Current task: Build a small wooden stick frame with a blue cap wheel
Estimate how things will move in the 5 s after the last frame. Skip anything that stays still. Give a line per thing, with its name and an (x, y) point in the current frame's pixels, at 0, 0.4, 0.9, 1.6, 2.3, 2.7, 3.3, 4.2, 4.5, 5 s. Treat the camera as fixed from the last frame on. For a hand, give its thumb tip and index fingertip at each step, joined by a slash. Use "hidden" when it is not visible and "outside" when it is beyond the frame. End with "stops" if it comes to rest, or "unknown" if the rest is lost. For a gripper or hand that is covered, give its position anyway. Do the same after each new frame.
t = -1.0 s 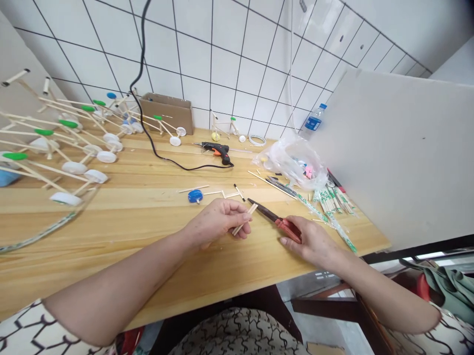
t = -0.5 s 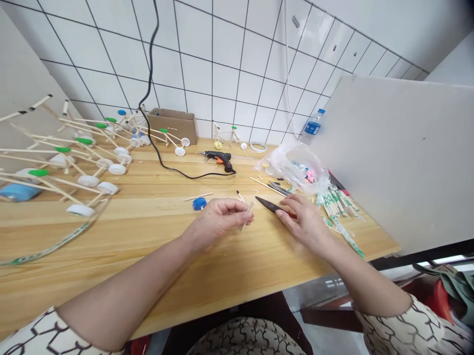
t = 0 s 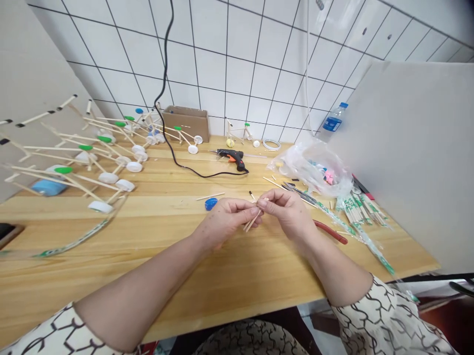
bunch of short wooden sticks: (253, 219) (263, 207) (263, 200) (265, 204) (266, 204) (266, 203) (264, 204) (261, 204) (261, 200) (257, 196)
left hand: (264, 212)/(262, 219) (258, 207)/(260, 214) (262, 214)/(254, 221) (261, 214)/(261, 220) (260, 215)/(262, 225) (260, 215)/(262, 222) (261, 213)/(260, 220) (251, 216)/(252, 221) (250, 212)/(250, 218) (251, 208)/(249, 213)
right hand: (256, 202)/(262, 205) (273, 191)/(275, 196) (266, 195)/(264, 196) (264, 195)/(262, 202) (266, 194)/(264, 205) (264, 196)/(262, 205) (260, 202)/(258, 209) (274, 191)/(263, 199) (276, 185)/(272, 194) (341, 221)/(336, 224)

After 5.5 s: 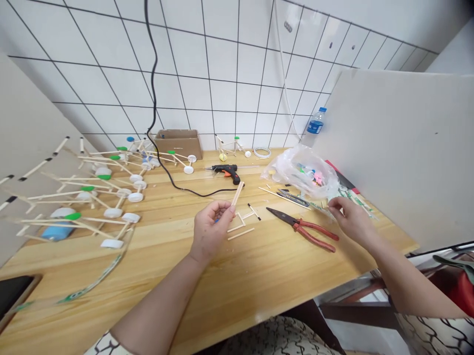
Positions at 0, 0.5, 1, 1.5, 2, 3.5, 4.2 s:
bunch of short wooden sticks: (236, 197) (236, 196) (244, 203) (250, 211) (250, 212) (255, 217) (257, 218)
left hand: (237, 208)/(234, 211) (235, 205)/(233, 210) (241, 214)/(240, 218) (244, 219)/(243, 224) (246, 222)/(245, 228) (258, 224)/(252, 231) (248, 219)/(247, 226)
right hand: (330, 209)/(328, 212) (250, 205)/(252, 206) (267, 226)/(260, 229) (255, 231)/(254, 235) (261, 215)/(259, 217) (255, 211)/(251, 219) (255, 211)/(255, 219)

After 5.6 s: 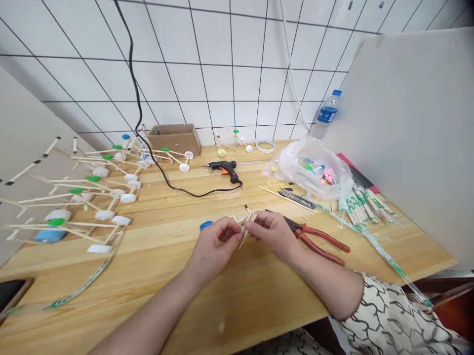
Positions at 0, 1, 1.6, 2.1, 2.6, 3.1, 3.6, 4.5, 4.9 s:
bunch of short wooden sticks: (247, 228) (237, 243) (238, 242) (238, 243) (249, 225) (248, 228) (247, 230) (274, 194) (271, 196)
left hand: (244, 234)/(241, 238) (238, 249)/(247, 254) (239, 248)/(245, 253) (239, 253)/(251, 252) (254, 247)/(259, 250) (254, 244)/(256, 257) (248, 241)/(247, 254) (221, 211)/(219, 205) (224, 216)/(223, 214)
right hand: (243, 224)/(247, 233) (238, 245)/(239, 252) (242, 245)/(238, 249) (241, 249)/(240, 255) (249, 229)/(255, 238) (242, 237)/(250, 244) (244, 233)/(246, 235) (282, 207)/(277, 206) (277, 204)/(280, 207)

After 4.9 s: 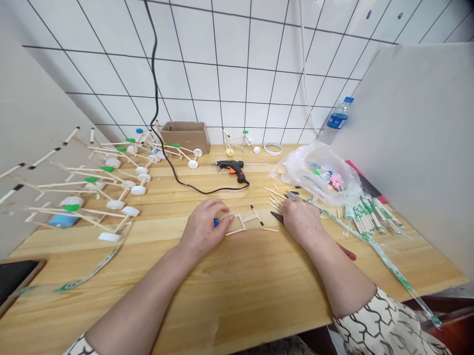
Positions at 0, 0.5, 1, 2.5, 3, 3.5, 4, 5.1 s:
left hand: (231, 215)/(230, 213) (227, 215)/(226, 216) (240, 233)/(236, 230) (231, 216)/(234, 221) stops
right hand: (283, 207)/(286, 210) (260, 220)/(264, 223) (262, 219)/(264, 222) (247, 229)/(248, 230) (244, 218)/(244, 221) (240, 218)/(243, 220) (243, 216)/(244, 219) (240, 214)/(237, 215)

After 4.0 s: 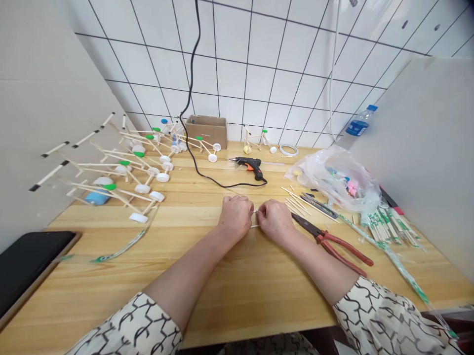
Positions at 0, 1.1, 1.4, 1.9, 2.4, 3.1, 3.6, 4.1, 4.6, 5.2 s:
wooden stick frame with blue cap wheel: (254, 218) (254, 217) (255, 218) (256, 217) (257, 219) (259, 220) (258, 218) (265, 207) (270, 202) (263, 202)
left hand: (250, 211)/(252, 217) (249, 210)/(252, 214) (248, 211)/(252, 215) (251, 210)/(252, 213) (250, 214)/(253, 217) (251, 211)/(253, 215) (249, 209)/(252, 214) (259, 203)/(259, 201) (266, 211)/(266, 209) (261, 202)/(256, 199)
right hand: (260, 212)/(260, 216) (258, 210)/(254, 211) (260, 209)/(256, 212) (260, 211)/(252, 213) (261, 214)/(255, 216) (271, 211)/(276, 213) (271, 213)/(270, 205) (281, 199)/(277, 196) (291, 188)/(283, 186) (268, 203)/(270, 208)

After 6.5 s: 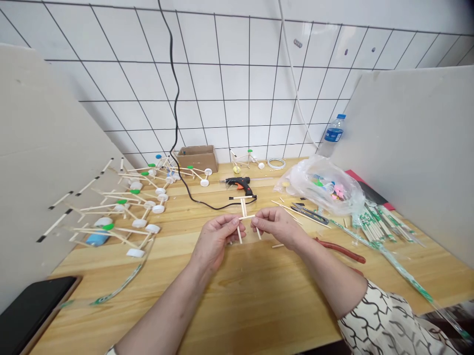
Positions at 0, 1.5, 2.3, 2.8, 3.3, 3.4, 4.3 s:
wooden stick frame with blue cap wheel: (245, 218) (226, 205) stops
black hot glue gun: (240, 182) (240, 182) (253, 159) (272, 189) (262, 210) stops
left hand: (243, 220)/(242, 220) (225, 208)/(223, 208) stops
right hand: (251, 221)/(255, 230) (246, 189)/(249, 183) (250, 170)/(254, 169) (265, 203)/(264, 198) (257, 225)/(258, 225) stops

